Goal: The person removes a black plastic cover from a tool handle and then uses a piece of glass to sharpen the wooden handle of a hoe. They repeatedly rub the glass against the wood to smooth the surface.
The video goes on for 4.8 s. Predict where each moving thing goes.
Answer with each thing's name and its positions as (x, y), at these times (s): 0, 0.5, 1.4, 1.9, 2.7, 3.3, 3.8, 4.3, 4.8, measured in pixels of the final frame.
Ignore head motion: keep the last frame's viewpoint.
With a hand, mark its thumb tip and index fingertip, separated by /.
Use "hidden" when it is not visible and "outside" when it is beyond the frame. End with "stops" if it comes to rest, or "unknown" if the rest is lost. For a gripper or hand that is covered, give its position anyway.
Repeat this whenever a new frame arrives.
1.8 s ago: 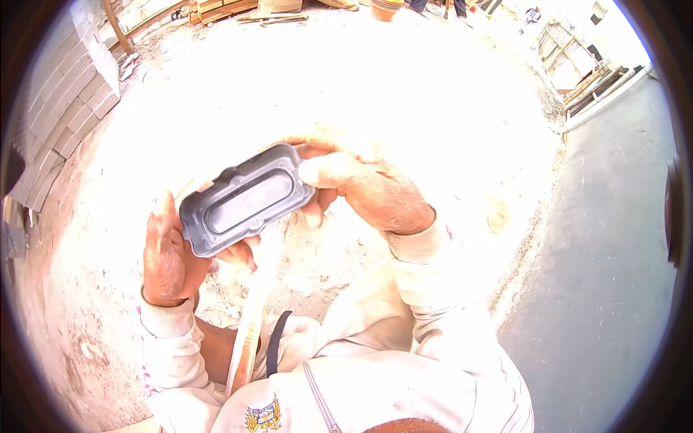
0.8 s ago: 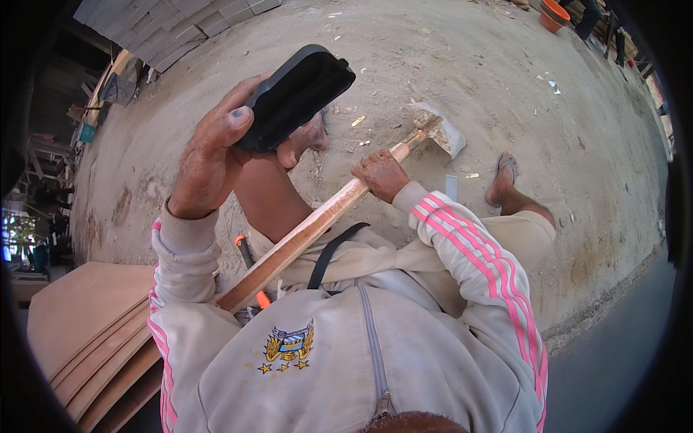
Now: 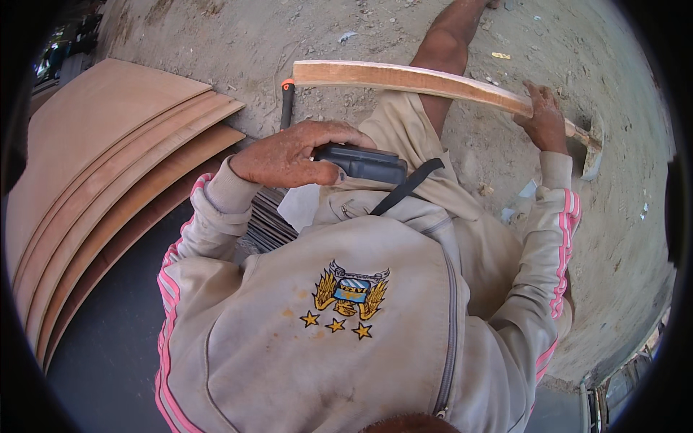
black plastic cover: (362, 165) (315, 182) (361, 194) (365, 191) (374, 184) (419, 180) (360, 207) (239, 299) (293, 252)
hoe with wooden handle: (460, 89) (408, 139) stops
left hand: (336, 182)/(370, 151) (295, 192)/(316, 177) (350, 214)/(359, 184) (353, 209)/(365, 176) (366, 187)/(360, 185) (403, 157)/(408, 163) (342, 211)/(343, 191) (312, 219)/(307, 212) (283, 220)/(279, 218)
right hand: (521, 113)/(526, 84) (387, 199)/(399, 189) (391, 178)/(406, 175) (403, 192)/(408, 189) (412, 207)/(422, 203) (428, 171)/(430, 158) (375, 216)/(374, 200) (246, 296)/(254, 277) (314, 249)/(298, 239)

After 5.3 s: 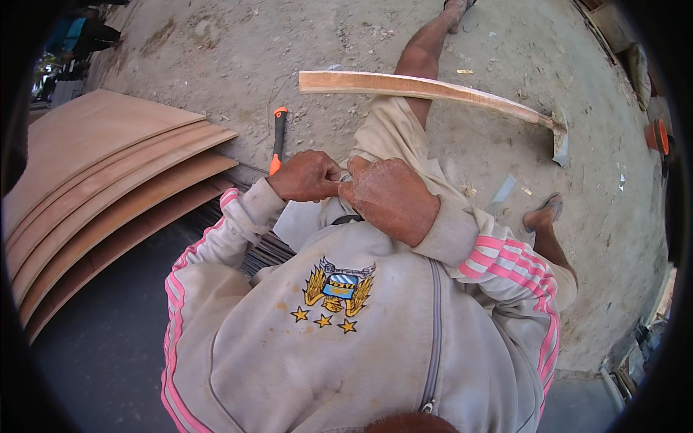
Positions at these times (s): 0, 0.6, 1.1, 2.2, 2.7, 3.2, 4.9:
black plastic cover: (361, 186) (357, 187) (343, 188) (372, 196) (370, 204) (359, 209) (370, 216)
left hand: (339, 192)/(322, 191) (349, 196)/(356, 175) (335, 209)/(336, 180) (364, 217)/(367, 179) (358, 220)/(370, 189) (349, 207)/(370, 182) (358, 219)/(357, 191)
right hand: (362, 197)/(355, 189) (380, 184)/(386, 171) (372, 186)/(384, 189) (404, 174)/(412, 178) (389, 191)/(398, 190) (372, 197)/(384, 198) (409, 202)/(412, 184)

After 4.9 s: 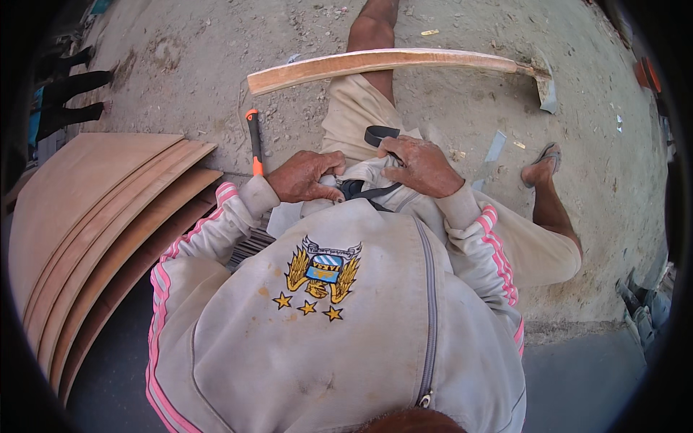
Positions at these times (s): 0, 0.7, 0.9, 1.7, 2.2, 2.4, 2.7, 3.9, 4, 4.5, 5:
hoe with wooden handle: (412, 58) (412, 58) (412, 58) (433, 70) (463, 67) (476, 20) hidden outside outside outside outside
long strip of clear glass: (493, 154) (493, 154) (493, 154) (475, 160) (492, 168) (553, 152) (620, 181) (530, 172) (520, 168) (489, 158) (530, 98)
left hand: (339, 196)/(332, 168) (309, 187)/(313, 172) (322, 200)/(328, 184) (451, 90)/(455, 69) (482, 80)/(472, 70) (502, 40)/(491, 33) unknown
right hand: (387, 167)/(386, 148) (428, 133)/(430, 122) (450, 126)/(454, 123) (459, 172)/(480, 175) (494, 154)/(501, 151) (542, 153)/(533, 144) (607, 173)/(594, 157) (588, 161)/(569, 150) (583, 158)/(565, 148) (563, 155)/(551, 145) (588, 116)/(581, 105)

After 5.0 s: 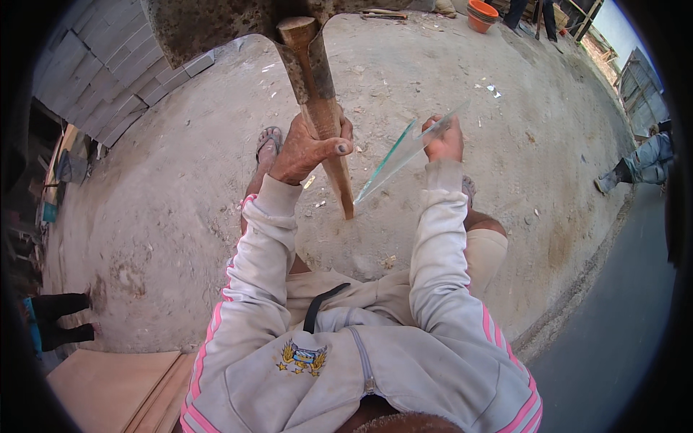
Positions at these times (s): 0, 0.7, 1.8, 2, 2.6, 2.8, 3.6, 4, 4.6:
hoe with wooden handle: (319, 108) (314, 112) (242, 110) (240, 116) (259, 120) (260, 118) (264, 109) (244, 110) (249, 115)
long strip of clear glass: (409, 149) (393, 120) (401, 104) (388, 111) (407, 120) (451, 131) (592, 214) (568, 224) (569, 219)
left hand: (353, 147)/(343, 122) (356, 154)/(352, 139) (281, 128)/(281, 123) (280, 132)/(280, 125) (299, 140)/(298, 134) (303, 136)/(299, 129) (225, 122)/(293, 108) (205, 104)/(265, 101) (209, 111)/(271, 106)
right hand: (455, 116)/(444, 115) (438, 77)/(426, 79) (374, 89)/(367, 79) (338, 119)/(334, 108) (337, 128)/(328, 123) (364, 129)/(355, 121) (505, 179)/(496, 159) (527, 249)/(508, 230) (568, 243)/(547, 234)

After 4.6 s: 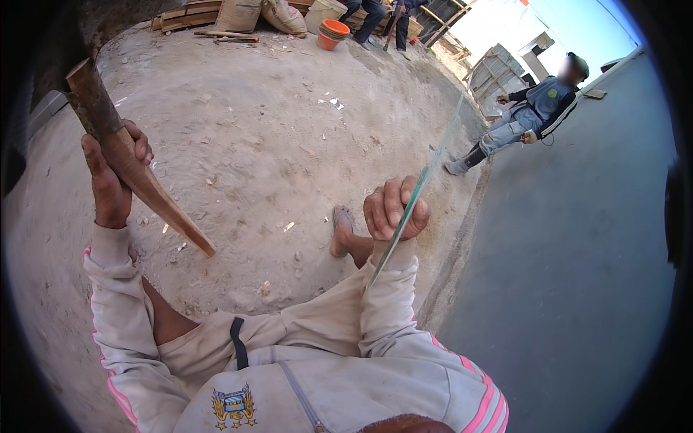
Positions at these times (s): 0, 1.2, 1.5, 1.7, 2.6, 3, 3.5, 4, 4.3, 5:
hoe with wooden handle: (117, 146) (119, 107) (122, 107) (124, 109) (113, 116) (121, 122) (162, 102) (175, 81) (155, 122) (188, 169)
long strip of clear glass: (420, 186) (386, 171) (380, 169) (377, 169) (362, 177) (360, 157) (373, 153) (379, 126) (386, 115) (315, 128)
left hand: (83, 143)/(135, 136) (95, 95)/(132, 103) (100, 98)/(137, 104) (100, 99)/(140, 104) (88, 93)/(126, 90) (84, 101)/(132, 94) (137, 64)/(179, 84) (158, 48)/(187, 56) (121, 92)/(140, 90) (205, 154)/(213, 161)
right hand: (425, 206)/(402, 203) (336, 190)/(324, 176) (341, 189)/(329, 174) (340, 190)/(326, 177) (312, 192)/(300, 185) (288, 179)/(279, 166) (263, 157)/(257, 140) (288, 145)/(278, 135) (297, 154)/(286, 147) (266, 178)/(259, 178)

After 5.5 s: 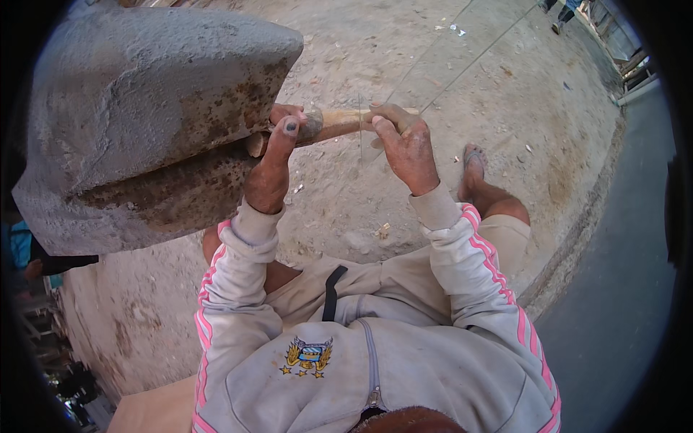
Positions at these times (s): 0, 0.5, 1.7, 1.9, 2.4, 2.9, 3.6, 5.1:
hoe with wooden handle: (273, 136) (279, 143) (297, 144) (296, 139) (296, 149) (298, 120) (237, 65) (203, 93)
long strip of clear glass: (439, 65) (443, 68) (436, 78) (431, 76) (434, 74) (460, 58) (555, 90) (568, 99)
left hand: (292, 119)/(286, 119) (298, 129)/(293, 132) (322, 173)/(303, 153) (322, 170)/(302, 153) (313, 174)/(291, 158) (295, 142)/(288, 112) (285, 56)/(274, 53) (200, 89)/(222, 63)
right hand: (375, 121)/(367, 113) (372, 124)/(364, 115) (384, 130)/(369, 129) (382, 125)/(368, 120) (383, 128)/(371, 120) (387, 122)/(369, 111) (499, 101)/(483, 81) (525, 100)/(528, 82)

